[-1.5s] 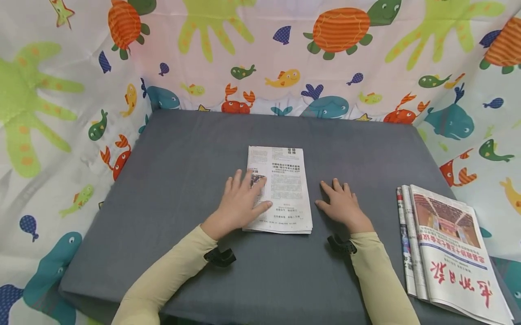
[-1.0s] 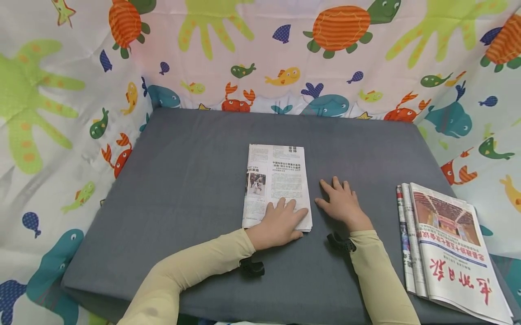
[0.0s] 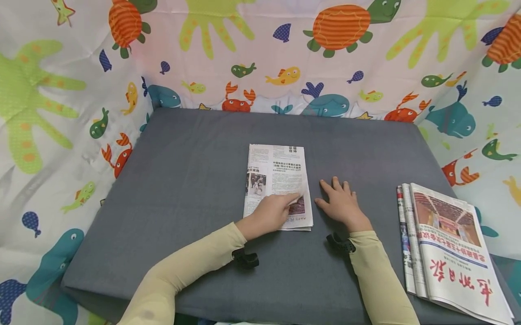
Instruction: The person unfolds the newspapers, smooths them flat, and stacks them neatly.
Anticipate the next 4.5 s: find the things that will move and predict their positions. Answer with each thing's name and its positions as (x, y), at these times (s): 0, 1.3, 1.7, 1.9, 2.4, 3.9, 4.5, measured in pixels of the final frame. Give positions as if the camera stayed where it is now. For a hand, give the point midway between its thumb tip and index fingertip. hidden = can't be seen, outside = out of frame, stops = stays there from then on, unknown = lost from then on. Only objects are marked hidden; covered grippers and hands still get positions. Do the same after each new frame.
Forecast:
newspaper with flower photos and a pink page: (278, 186) (244, 183) (244, 184) (245, 184) (245, 183) (262, 189) (261, 186)
left hand: (296, 197) (190, 188) (187, 201) (183, 200) (192, 186) (254, 193) (294, 214)

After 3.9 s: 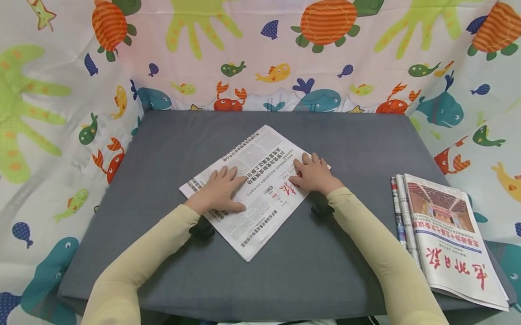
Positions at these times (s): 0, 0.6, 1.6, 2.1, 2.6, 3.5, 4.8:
newspaper with flower photos and a pink page: (256, 187) (256, 184) (260, 183) (262, 177) (262, 177) (260, 177) (250, 176)
left hand: (249, 191) (289, 210) (255, 193) unknown
right hand: (292, 170) (283, 155) (284, 193) (290, 180) (301, 174) (308, 172) (302, 178)

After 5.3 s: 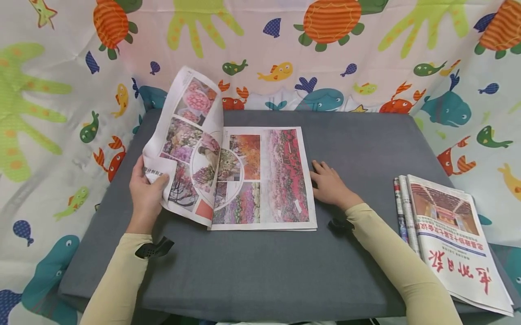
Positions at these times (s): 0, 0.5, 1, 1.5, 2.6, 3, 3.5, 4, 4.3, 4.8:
newspaper with flower photos and a pink page: (221, 176) (225, 174) (248, 171) (245, 171) (243, 175) (245, 180) (254, 177) stops
left hand: (161, 163) (145, 182) (160, 181) (158, 156) (238, 167) (256, 163) unknown

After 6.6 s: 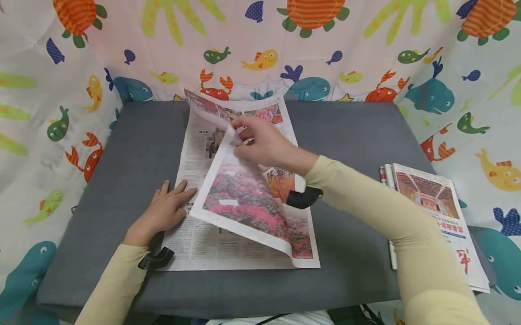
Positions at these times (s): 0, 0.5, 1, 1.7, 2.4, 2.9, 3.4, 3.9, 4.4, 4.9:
newspaper with flower photos and a pink page: (246, 174) (284, 173) (255, 171) (245, 171) stops
newspaper with red masthead and meeting hall photo: (436, 221) (436, 221) (436, 221) (436, 221) (436, 221) (436, 221) (436, 221) (436, 221) (432, 207) (426, 209)
left hand: (192, 197) (181, 194) (151, 189) (142, 191) (141, 189) (204, 158) (231, 163) (232, 163) unknown
right hand: (234, 142) (359, 116) (375, 165) (363, 182) (379, 175) (337, 138) (294, 160) (308, 156) (402, 184) (402, 192)

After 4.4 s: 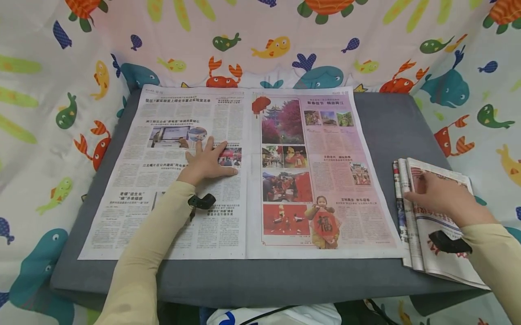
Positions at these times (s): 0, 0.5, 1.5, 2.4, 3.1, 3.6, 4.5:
newspaper with red masthead and meeting hall photo: (448, 218) (440, 219) (296, 171) (259, 168) (261, 167) stops
right hand: (411, 186) (411, 194) (271, 161) (283, 145) (287, 154) (238, 181) (235, 185)

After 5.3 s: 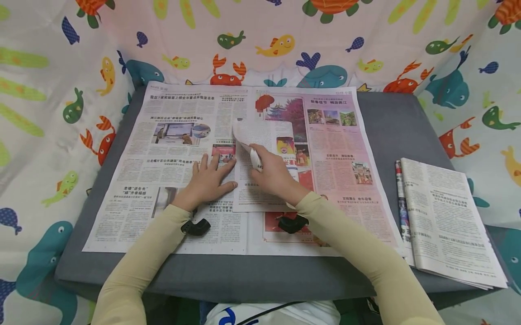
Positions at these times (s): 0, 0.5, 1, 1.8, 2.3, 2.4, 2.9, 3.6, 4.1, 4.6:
newspaper with red masthead and meeting hall photo: (265, 166) (286, 165) (277, 162) (274, 163) (275, 162) (276, 163) (277, 166) (272, 165) stops
left hand: (238, 170) (237, 171) (219, 168) (228, 159) (271, 164) (272, 164) (268, 167) (265, 185) unknown
right hand: (254, 157) (307, 139) (331, 168) (348, 160) (285, 178) (284, 180) (287, 174) (278, 154) (278, 155) (299, 163)

